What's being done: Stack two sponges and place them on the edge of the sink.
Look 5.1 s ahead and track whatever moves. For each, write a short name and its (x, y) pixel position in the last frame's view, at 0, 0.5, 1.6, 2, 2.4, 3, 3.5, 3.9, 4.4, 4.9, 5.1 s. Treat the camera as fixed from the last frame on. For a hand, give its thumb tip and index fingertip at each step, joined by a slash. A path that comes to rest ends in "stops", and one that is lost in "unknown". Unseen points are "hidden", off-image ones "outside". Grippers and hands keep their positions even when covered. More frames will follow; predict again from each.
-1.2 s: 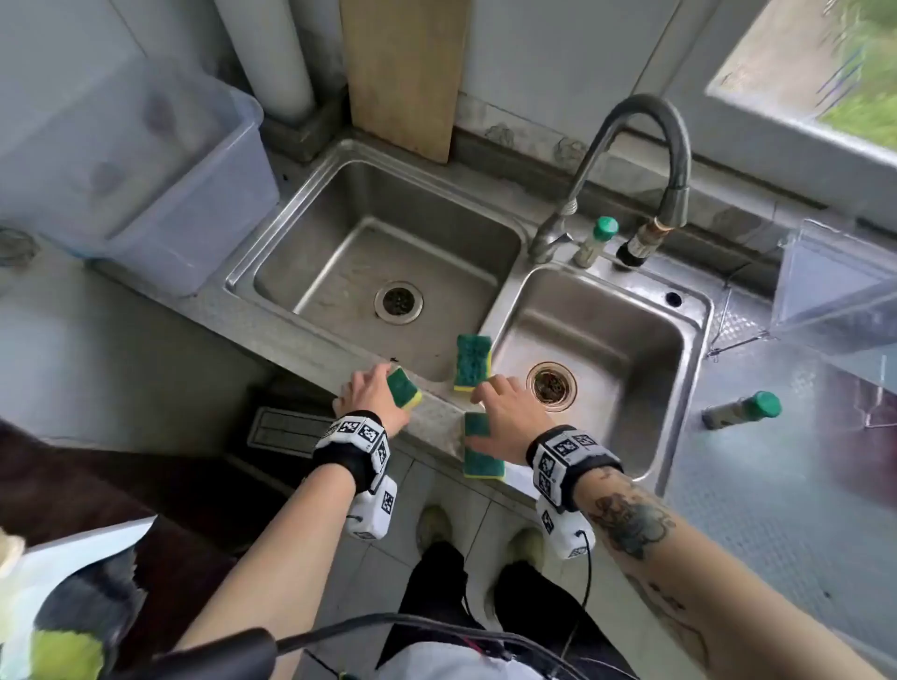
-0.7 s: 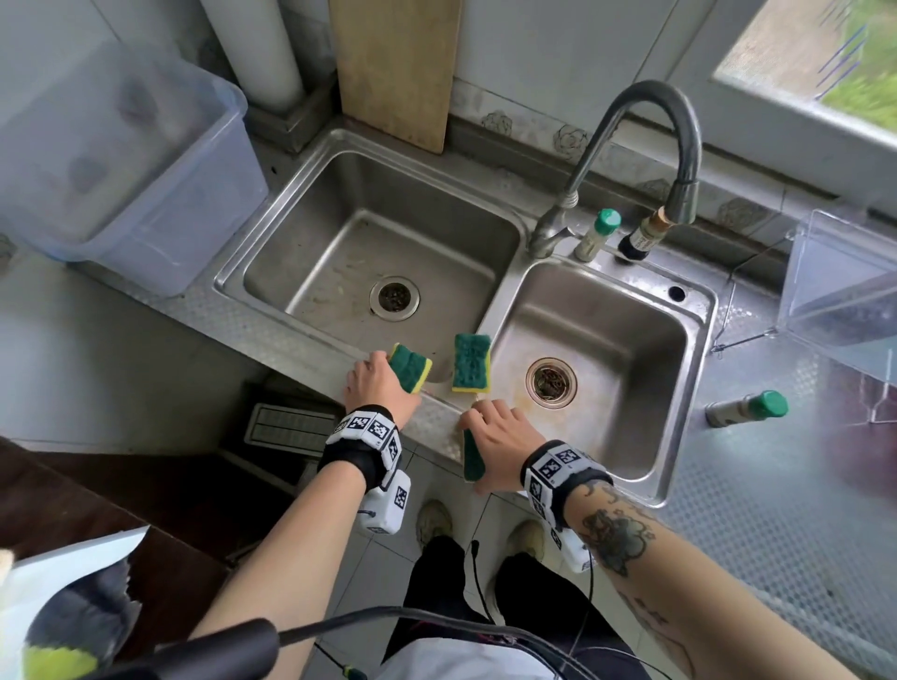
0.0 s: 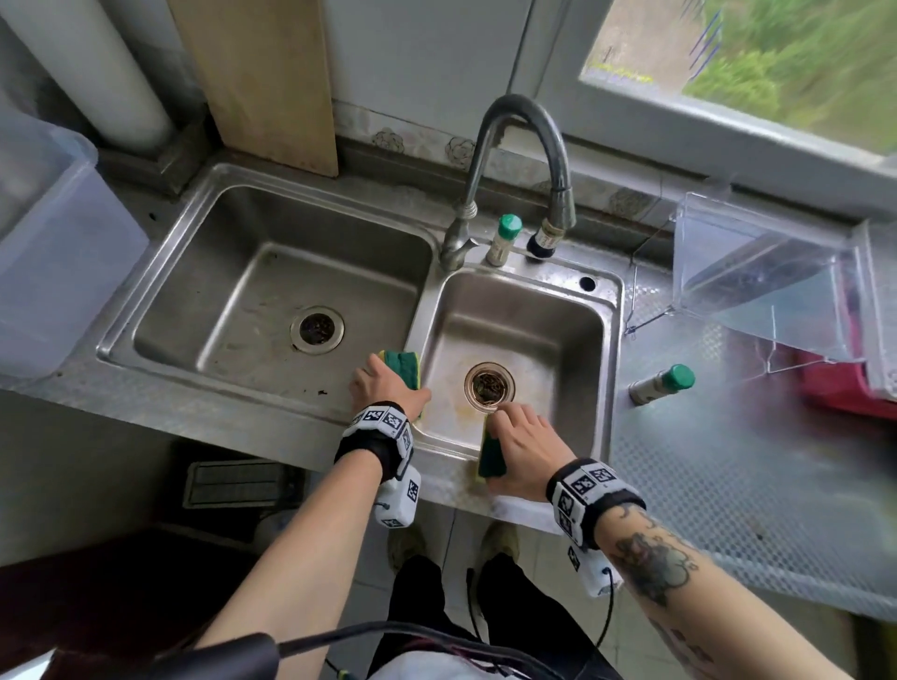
green and yellow sponge: (401, 367) (404, 368) (679, 256) (676, 223) (689, 189) (727, 183) (730, 181) (732, 183) (744, 182) (736, 196) (736, 196)
green and yellow sponge: hidden hidden (699, 277) (694, 242) (704, 211) (720, 225) (718, 227) (714, 236) (720, 231) (708, 234) (708, 234)
green and yellow sponge: (491, 451) (503, 440) (757, 255) (716, 221) (711, 218) (722, 240) (713, 243) (706, 245) (697, 248) stops
left hand: (428, 397)/(377, 364) (411, 402)/(381, 359) (705, 292)/(670, 226) (705, 254)/(666, 224) (716, 219)/(680, 191) (750, 217)/(708, 182) (758, 209)/(705, 182) (762, 205)/(708, 183) (785, 176)/(695, 180) (656, 226)/(602, 219) (598, 255)/(569, 241)
right hand: (481, 486)/(492, 434) (497, 474)/(507, 426) (741, 283)/(765, 249) (710, 246)/(723, 212) (696, 246)/(711, 195) (715, 255)/(728, 204) (710, 249)/(723, 208) (704, 251)/(718, 215) (721, 264)/(747, 215) (736, 272)/(757, 245) (718, 289)/(728, 282)

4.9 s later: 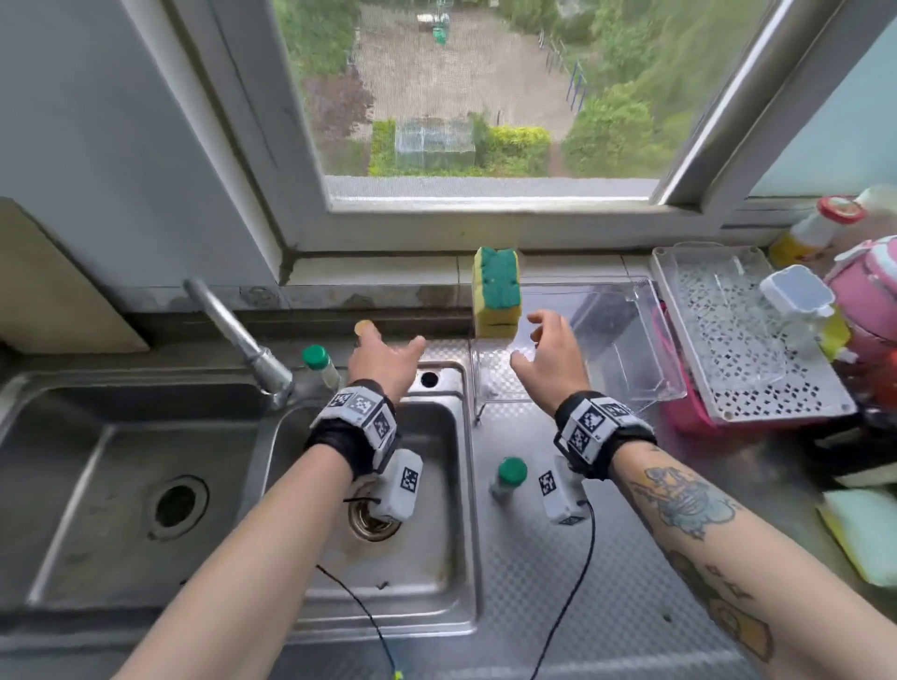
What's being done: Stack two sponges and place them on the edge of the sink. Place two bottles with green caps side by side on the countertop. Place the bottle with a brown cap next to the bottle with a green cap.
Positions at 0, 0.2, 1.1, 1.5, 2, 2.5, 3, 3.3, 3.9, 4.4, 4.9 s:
green-capped spice bottle: (321, 366) (321, 366) (428, 419) (487, 448) (622, 442) (640, 427) (641, 429) (630, 432) stops
green-capped spice bottle: (509, 477) (509, 477) (505, 473) (574, 458) (663, 435) stops
brown-capped dark bottle: (366, 334) (366, 334) (366, 334) (366, 334) (366, 334) (366, 334) (366, 334) (366, 334) (366, 334) (404, 373) (451, 420)
left hand: (420, 335)/(379, 336) (383, 375)/(358, 365) (335, 386)/(338, 369) (492, 457)/(490, 426) (620, 448)/(624, 424) (634, 434)/(641, 416) (642, 444)/(636, 406) (612, 446)/(600, 403) (415, 379)/(406, 361) (378, 348)/(377, 331) (455, 435)/(450, 413)
right hand: (517, 354)/(529, 321) (498, 380)/(505, 370) (496, 482)/(511, 464) (561, 465)/(577, 446) (653, 440)/(675, 427) (654, 431)/(671, 414) (668, 450)/(684, 414) (662, 457)/(694, 413) (503, 460)/(508, 452) (498, 455)/(501, 446) (521, 453)/(526, 442)

